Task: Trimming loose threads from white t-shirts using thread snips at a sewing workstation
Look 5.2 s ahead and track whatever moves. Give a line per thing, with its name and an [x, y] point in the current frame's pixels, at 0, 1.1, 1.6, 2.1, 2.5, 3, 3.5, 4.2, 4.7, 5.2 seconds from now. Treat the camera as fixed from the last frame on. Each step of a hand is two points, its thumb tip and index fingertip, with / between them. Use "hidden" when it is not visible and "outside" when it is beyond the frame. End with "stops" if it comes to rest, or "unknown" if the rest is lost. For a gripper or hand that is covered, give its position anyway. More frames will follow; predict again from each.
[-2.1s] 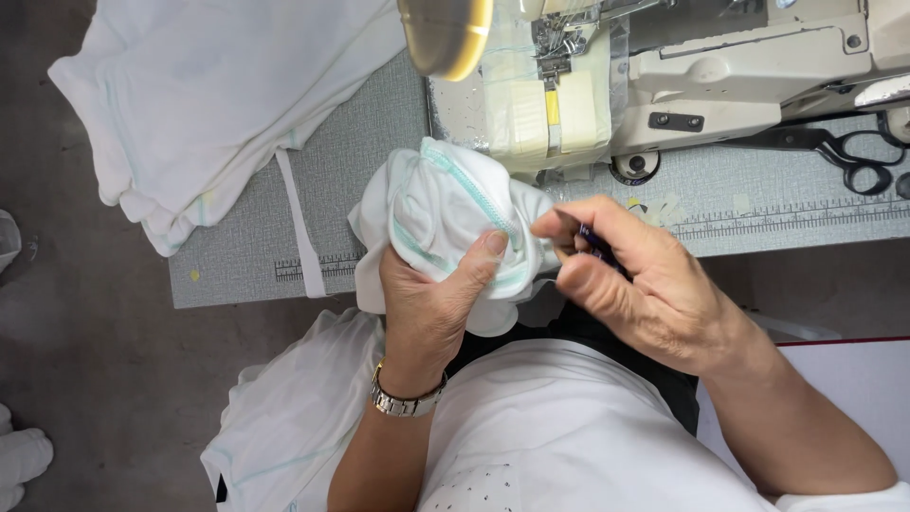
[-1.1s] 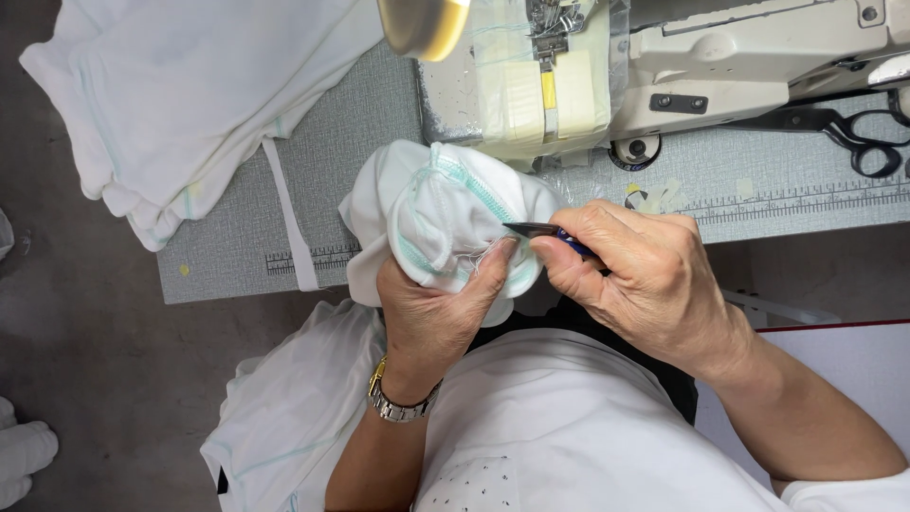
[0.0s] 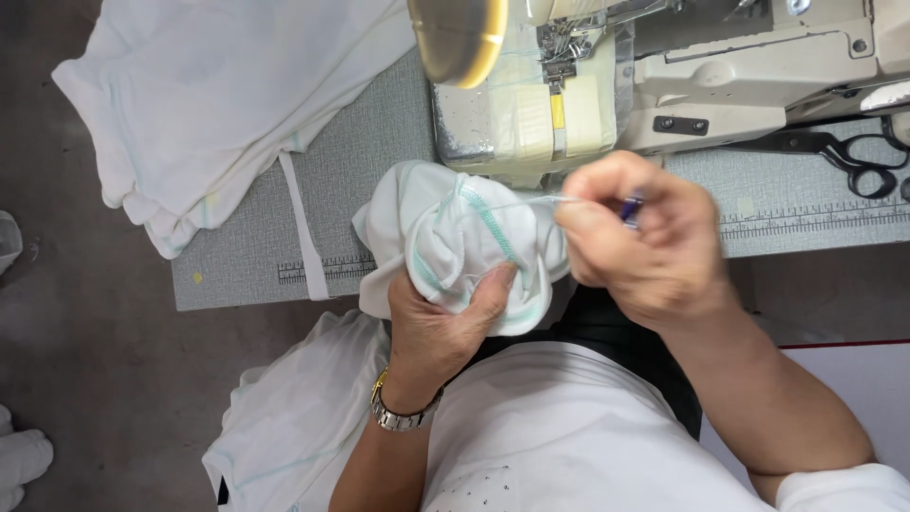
white t-shirt with teal seams and number print: [462, 242] [409, 354] [494, 299] [493, 245] [480, 249] [443, 330] outside outside [299, 246] [322, 253]
blue-handled thread snips: [630, 210] [533, 243] [656, 174] [675, 169] [523, 273] [501, 255] [1, 498] [271, 34] [305, 255] [323, 178]
left hand: [513, 270]/[494, 242] [381, 339]/[384, 342] [470, 275]/[422, 291] [453, 123]/[490, 117] [473, 144]/[486, 163] [404, 303]/[416, 303] [188, 462]/[209, 394] unknown
right hand: [568, 208]/[581, 224] [487, 294]/[451, 180] [591, 188]/[593, 212] [630, 130]/[608, 166] [509, 234]/[499, 220] [473, 329]/[413, 232] outside [198, 210]/[191, 181] [320, 234]/[276, 222] [299, 195]/[296, 169]

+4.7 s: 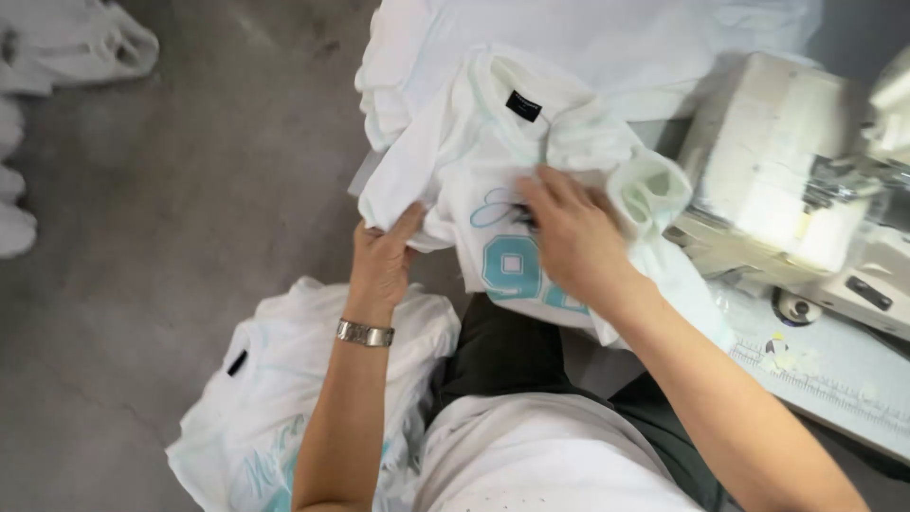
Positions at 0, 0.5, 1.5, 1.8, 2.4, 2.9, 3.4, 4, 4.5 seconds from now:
white t-shirt with teal seams and number print: [519, 206] [520, 223] [736, 281] [750, 287] [811, 294] [796, 290] [782, 288] [789, 291] [774, 303]
blue-handled thread snips: [526, 215] [562, 172] outside outside outside [857, 331] [865, 349] outside outside
left hand: [421, 200]/[411, 187] [424, 234]/[415, 212] [690, 226]/[687, 210] [683, 226]/[661, 216] [822, 209]/[809, 230] [821, 213]/[801, 239] [811, 210]/[790, 233] [830, 220]/[803, 251] [777, 252]/[748, 260]
right hand: [550, 208]/[529, 178] [535, 172]/[543, 153] outside/[906, 342] outside outside [835, 270]/[823, 276] [800, 284]/[832, 275] outside [891, 290]/[843, 308]

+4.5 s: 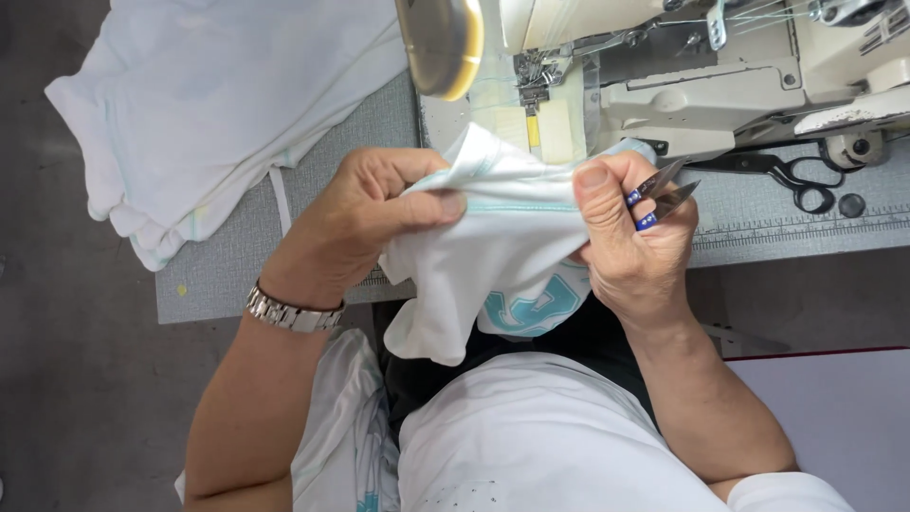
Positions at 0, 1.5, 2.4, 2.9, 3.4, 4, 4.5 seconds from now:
white t-shirt with teal seams and number print: [500, 249] [504, 237] [477, 247] [471, 247] [485, 249] [483, 217] [484, 214]
blue-handled thread snips: [654, 199] [638, 202] [526, 243] [545, 276] [583, 209] [511, 258] [514, 257]
left hand: [464, 205]/[445, 229] [464, 166]/[415, 217] [473, 169]/[426, 219] [480, 171]/[415, 222] [484, 189]/[466, 229] [456, 153]/[460, 175] [454, 152]/[462, 175]
right hand: [588, 171]/[578, 201] [646, 206]/[620, 200] [506, 241]/[519, 231] [497, 248]/[512, 212] [542, 195]/[550, 215] [488, 265]/[480, 251] [491, 262]/[481, 246]

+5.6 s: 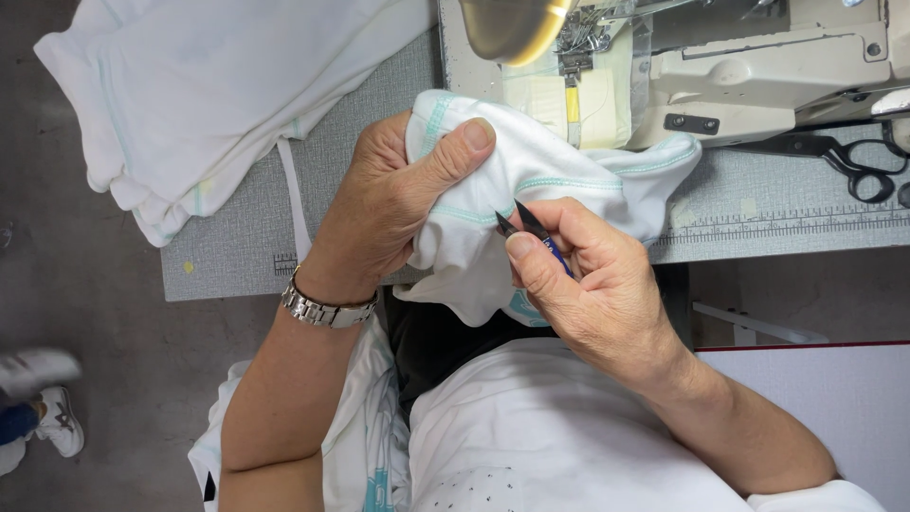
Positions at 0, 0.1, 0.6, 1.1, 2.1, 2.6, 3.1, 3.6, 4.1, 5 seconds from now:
white t-shirt with teal seams and number print: [515, 199] [514, 200] [517, 199] [518, 201] [515, 214] [517, 206] [512, 220] [513, 235] [523, 229] [531, 240]
blue-handled thread snips: [540, 242] [540, 242] [546, 237] [547, 245] [583, 216] [553, 242] [629, 245] [608, 170] [695, 135] [673, 188]
left hand: [487, 134]/[482, 166] [487, 134]/[482, 165] [486, 139]/[472, 176] [489, 139]/[469, 177] [487, 149]/[457, 192] [493, 161]/[471, 201] [489, 175]/[493, 201] [475, 210]/[461, 208] [481, 187]/[422, 205] [523, 194]/[529, 186]
right hand: [517, 245]/[506, 231] [518, 244]/[506, 230] [522, 237]/[516, 229] [521, 249]/[511, 229] [550, 230]/[544, 215] [522, 248]/[525, 255] [568, 268]/[565, 229] [545, 214]/[567, 221] [619, 178]/[646, 210] [592, 169]/[589, 157]

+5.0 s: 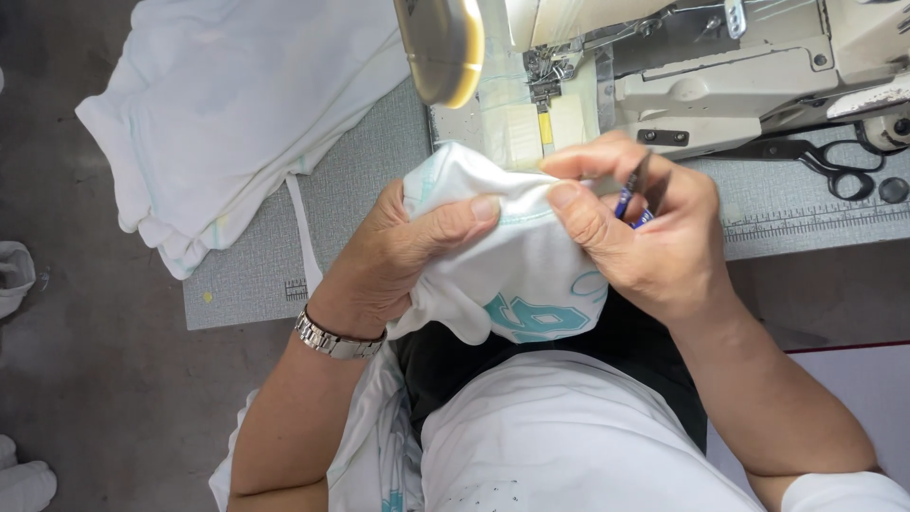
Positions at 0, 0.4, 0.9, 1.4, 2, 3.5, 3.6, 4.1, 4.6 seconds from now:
blue-handled thread snips: [634, 199] [577, 307] [607, 274] [604, 253] [633, 263] [600, 259] [593, 258] stops
left hand: [494, 212]/[504, 205] [494, 212]/[504, 219] [493, 209]/[495, 209] [502, 211]/[498, 214] [507, 208]/[504, 217] [497, 196]/[483, 224] [502, 201]/[489, 231] [511, 205]/[500, 238] [513, 206]/[496, 236]
right hand: [561, 186]/[558, 176] [541, 239]/[538, 220] [545, 226]/[544, 222] [554, 222]/[557, 238] [581, 236]/[582, 252] [562, 269]/[590, 230] [552, 271]/[581, 229] [550, 266]/[575, 235] [554, 256]/[574, 235]

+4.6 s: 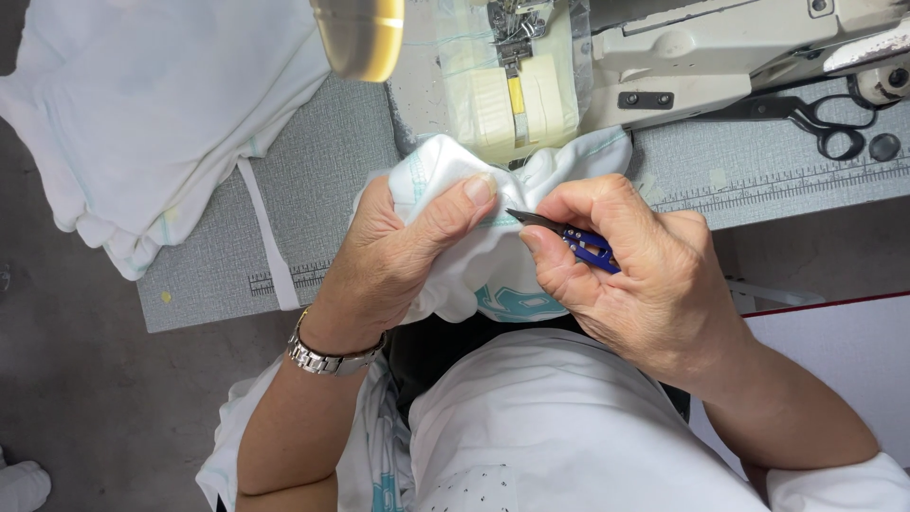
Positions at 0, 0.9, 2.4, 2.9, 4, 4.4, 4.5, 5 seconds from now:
white t-shirt with teal seams and number print: [491, 235] [473, 245] [495, 276] [479, 264] [474, 244] [480, 250] [484, 250] [451, 243]
blue-handled thread snips: [569, 238] [574, 173] [617, 189] [586, 126] [594, 146] [601, 155] [607, 150] [591, 290]
left hand: [483, 188]/[466, 223] [451, 186]/[443, 210] [482, 293]/[488, 269] [445, 217]/[475, 204] [443, 162]/[446, 165] [464, 204]/[430, 203] [471, 220]/[445, 225] [463, 179]/[450, 200]
right hand: [532, 242]/[553, 217] [512, 203]/[513, 203] [571, 258]/[517, 136] [520, 206]/[547, 166] [514, 213]/[544, 204] [519, 214]/[549, 216] [519, 207]/[544, 211] [501, 232]/[505, 209]

